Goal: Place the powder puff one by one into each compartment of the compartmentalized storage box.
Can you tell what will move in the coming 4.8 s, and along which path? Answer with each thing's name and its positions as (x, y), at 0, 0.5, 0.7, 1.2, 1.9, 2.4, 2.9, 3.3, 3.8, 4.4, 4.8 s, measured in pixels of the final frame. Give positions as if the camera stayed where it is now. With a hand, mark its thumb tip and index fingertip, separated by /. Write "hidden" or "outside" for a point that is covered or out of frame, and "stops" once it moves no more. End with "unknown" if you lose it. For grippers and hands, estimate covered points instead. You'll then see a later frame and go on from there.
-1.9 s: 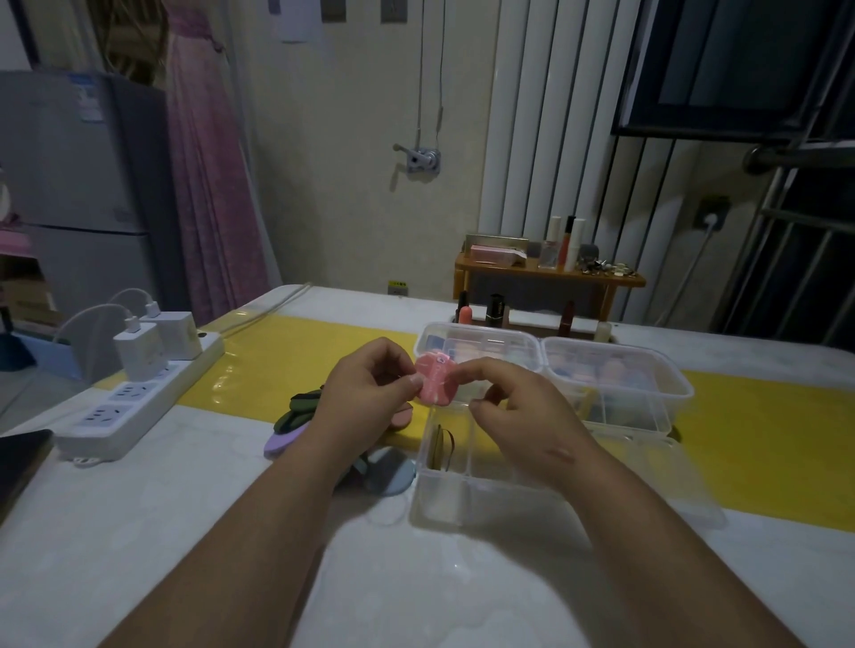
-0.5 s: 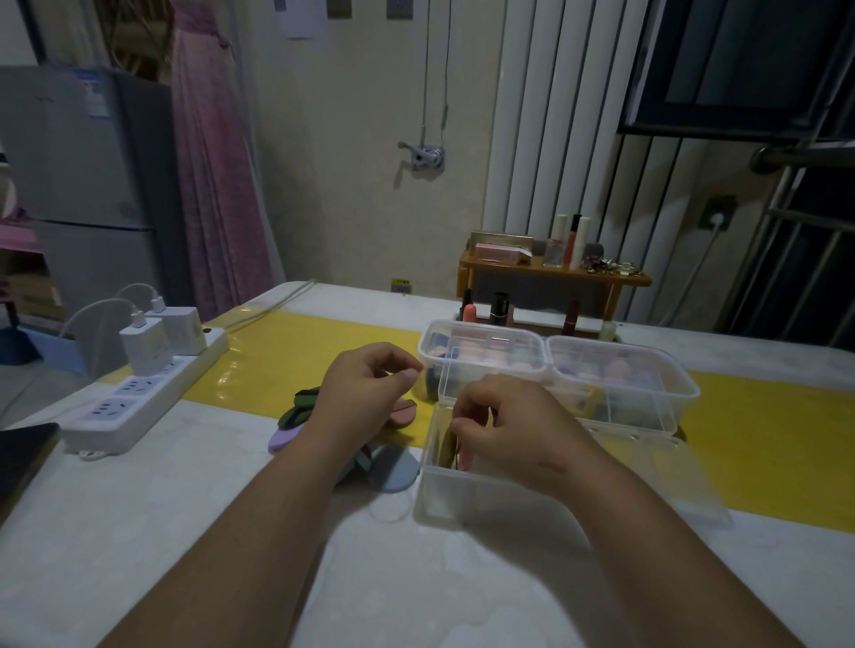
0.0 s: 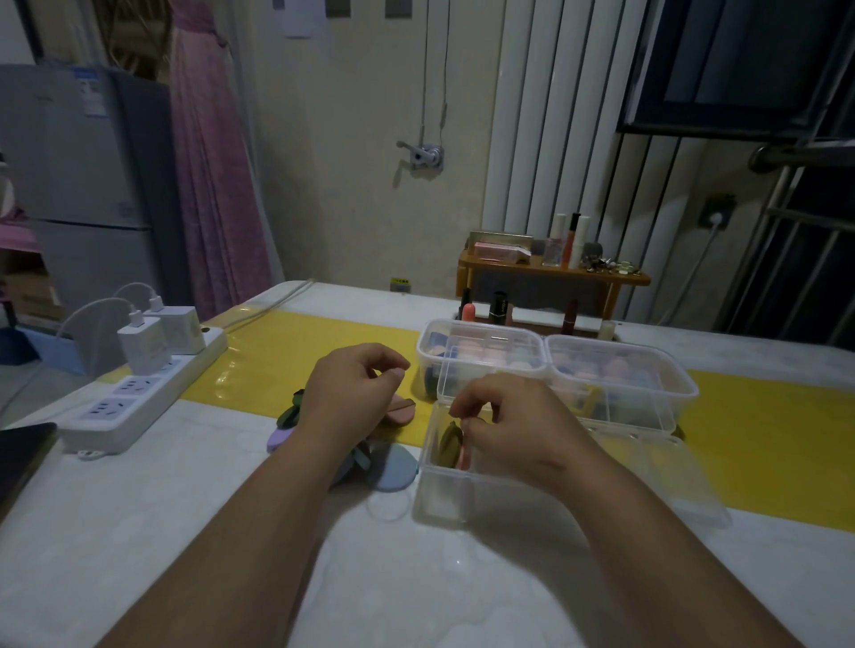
dusty pink powder puff: (401, 412) (401, 412) (406, 411) (405, 398) (409, 381) (419, 363) (446, 380) (456, 421) (447, 443) (442, 448) (439, 445)
left hand: (395, 365)/(412, 365) (417, 396)/(403, 380) (413, 405)/(404, 377) (406, 386)/(392, 389) (393, 367)/(403, 358) (394, 354)/(414, 346) (420, 367)/(431, 357) (403, 360)/(416, 351) (395, 356)/(408, 346) (380, 359)/(396, 351) (395, 420)/(421, 426)
right hand: (467, 412)/(444, 406) (472, 398)/(449, 392) (470, 399)/(447, 395) (465, 401)/(445, 398) (468, 399)/(445, 395) (474, 390)/(457, 357) (466, 383)/(454, 375) (466, 406)/(447, 402) (457, 422)/(432, 408) (453, 431)/(447, 427) (459, 415)/(440, 400)

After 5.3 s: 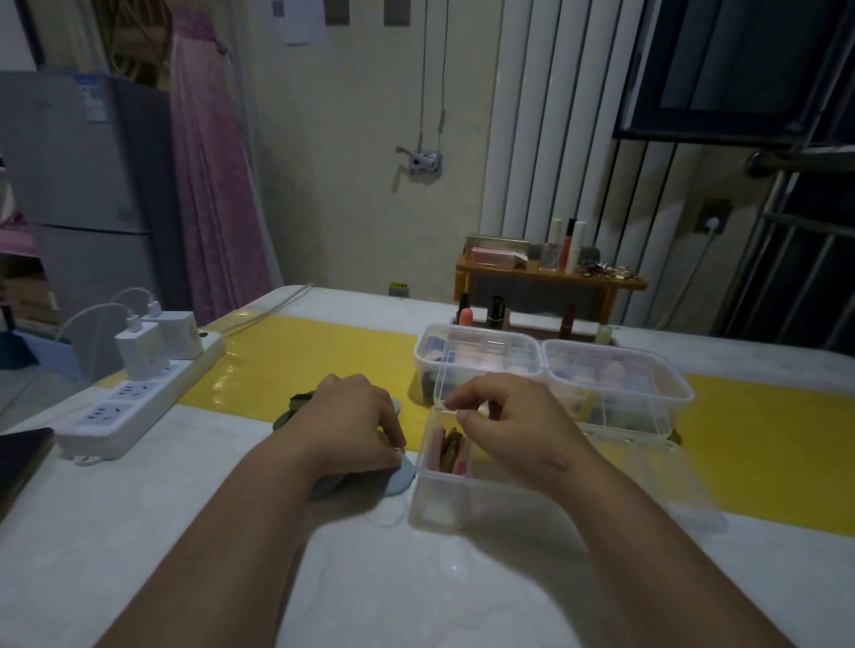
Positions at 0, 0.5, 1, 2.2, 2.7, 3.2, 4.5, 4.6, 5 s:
grey-blue powder puff: (393, 474) (401, 438) (403, 382) (494, 392) (492, 452) (477, 457) stops
left hand: (404, 449)/(407, 440) (399, 414)/(394, 414) (387, 370)/(383, 372) (434, 402)/(448, 399) (434, 403)/(448, 401) (420, 397)/(440, 392) (359, 396)/(365, 389) (365, 409)/(369, 395) (376, 373)/(374, 364)
right hand: (461, 408)/(439, 398) (463, 403)/(442, 395) (486, 382)/(472, 373) (500, 376)/(498, 373) (484, 412)/(478, 425) (482, 422)/(469, 432) (488, 406)/(467, 416) (490, 405)/(467, 416) (487, 402)/(466, 409)

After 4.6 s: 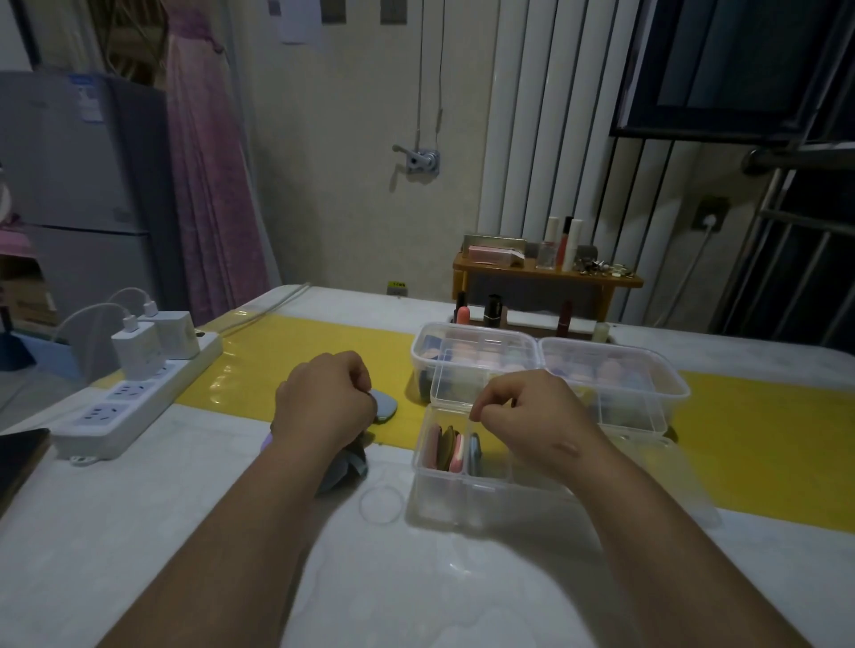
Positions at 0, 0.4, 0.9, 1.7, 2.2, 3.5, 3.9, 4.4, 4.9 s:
mauve-brown powder puff: hidden (393, 374) (441, 373) (503, 429) (481, 454) (496, 462) stops
light blue powder puff with teal ribbon: (381, 406) (381, 406) (381, 406) (381, 406) (381, 406) (381, 406) (390, 400) (397, 373) (427, 361)
left hand: (362, 408)/(365, 393) (373, 372)/(370, 363) (416, 376)/(428, 366) (413, 375)/(427, 361) (413, 373)/(425, 362) (355, 414)/(372, 419) (361, 411)/(383, 407) (373, 375)/(395, 369) (400, 371)/(412, 358)
right hand: (486, 403)/(463, 414) (483, 400)/(462, 407) (474, 383)/(450, 365) (493, 348)/(496, 403) (464, 397)/(475, 434) (480, 416)/(468, 413) (480, 398)/(470, 401) (479, 392)/(470, 388) (478, 385)/(457, 360)

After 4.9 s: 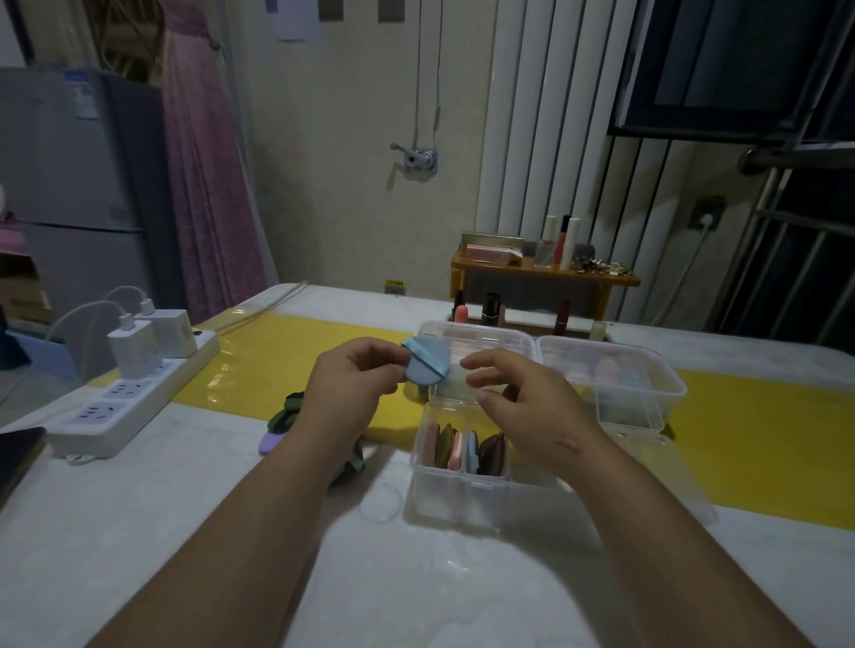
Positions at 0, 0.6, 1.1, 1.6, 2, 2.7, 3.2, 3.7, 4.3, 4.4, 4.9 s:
light blue powder puff with teal ribbon: (426, 359) (486, 401) (489, 439) (492, 444) (486, 450) (485, 459) (484, 461) (474, 454) (521, 455) stops
pile of assorted powder puffs: (298, 425) (298, 425) (298, 425) (298, 425) (298, 425) (298, 425) (298, 425) (298, 425) (298, 425) (298, 425) (334, 438)
left hand: (399, 370)/(411, 357) (415, 379)/(426, 370) (416, 378)/(423, 369) (414, 378)/(424, 368) (414, 377)/(422, 369) (412, 376)/(420, 368) (437, 402)/(426, 392) (418, 398)/(421, 385) (376, 375)/(378, 372) (364, 381)/(366, 371) (377, 396)/(350, 358)
right hand: (476, 383)/(456, 358) (491, 367)/(486, 375) (483, 399)/(478, 401) (482, 401)/(475, 403) (477, 404)/(461, 404) (473, 431)/(469, 433) (479, 433)/(467, 429) (465, 421)/(464, 422) (479, 398)/(467, 404) stops

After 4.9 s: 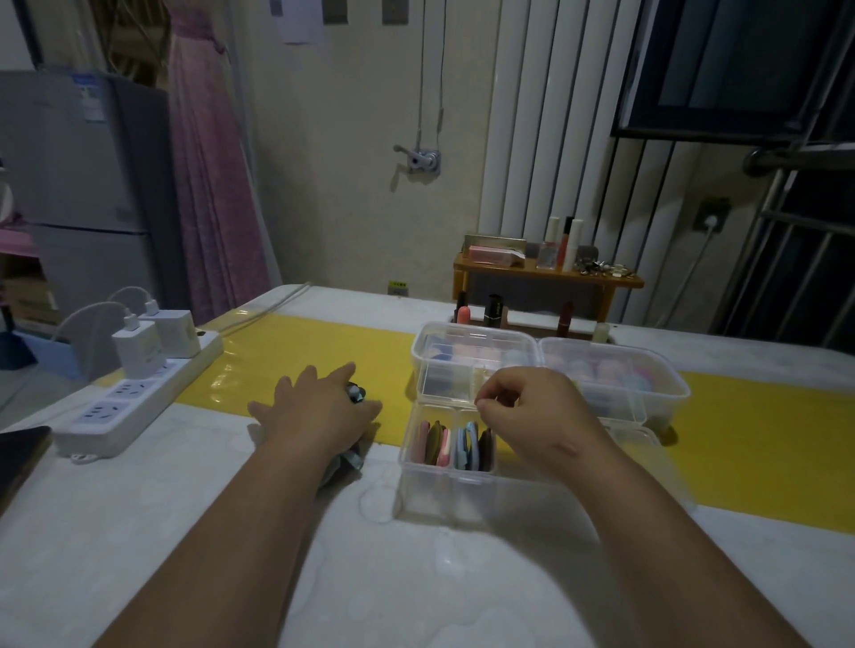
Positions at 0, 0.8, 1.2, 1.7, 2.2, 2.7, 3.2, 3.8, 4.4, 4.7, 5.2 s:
periwinkle blue powder puff: hidden hidden hidden hidden (451, 369) (500, 380) (547, 403) (558, 462) (548, 463) stops
clear compartment storage box: (518, 473) (545, 477) (569, 480) stops
pile of assorted powder puffs: (335, 438) (376, 454) (415, 459) (426, 467) stops
left hand: (379, 397)/(352, 359) (396, 406)/(404, 384) (444, 396)/(431, 386) (438, 374)/(441, 382) (434, 353)/(440, 380) (452, 369)/(448, 385) (469, 399)/(473, 398) (467, 398)/(475, 398) (457, 402)/(472, 400) (443, 389)/(467, 396) (401, 394)/(430, 392)
right hand: (482, 399)/(469, 403) (504, 444)/(493, 431) (507, 426)/(506, 429) (508, 390)/(500, 397) (485, 372)/(487, 366) (510, 362)/(505, 358) (562, 390)/(555, 390) (546, 432)/(540, 438) (539, 432)/(533, 437) (535, 431)/(533, 434) (541, 400)/(534, 410)

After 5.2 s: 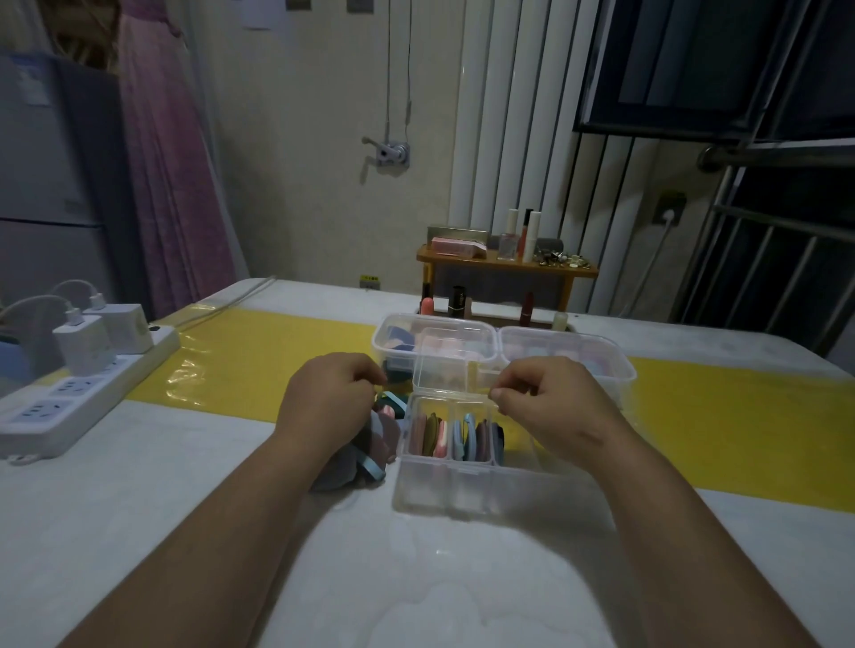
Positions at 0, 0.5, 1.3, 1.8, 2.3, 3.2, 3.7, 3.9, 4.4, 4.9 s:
round grey-blue powder puff: hidden hidden (380, 418) (378, 395) (398, 367) (446, 368) (528, 406) (522, 424) (510, 447) (507, 449)
left hand: (359, 384)/(388, 381) (370, 410)/(379, 414) (367, 405)/(374, 394) (367, 381)/(365, 374) (382, 363)/(378, 356) (419, 377)/(429, 360) (397, 368)/(406, 360) (394, 366)/(402, 360) (391, 366)/(399, 359) (378, 368)/(390, 362)
right hand: (493, 385)/(485, 395) (484, 386)/(476, 395) (485, 388)/(476, 395) (484, 386)/(475, 393) (489, 382)/(479, 387) (478, 374)/(459, 363) (528, 367)/(528, 388) (515, 384)/(517, 403) (501, 413)/(492, 419) (501, 419)/(494, 420)

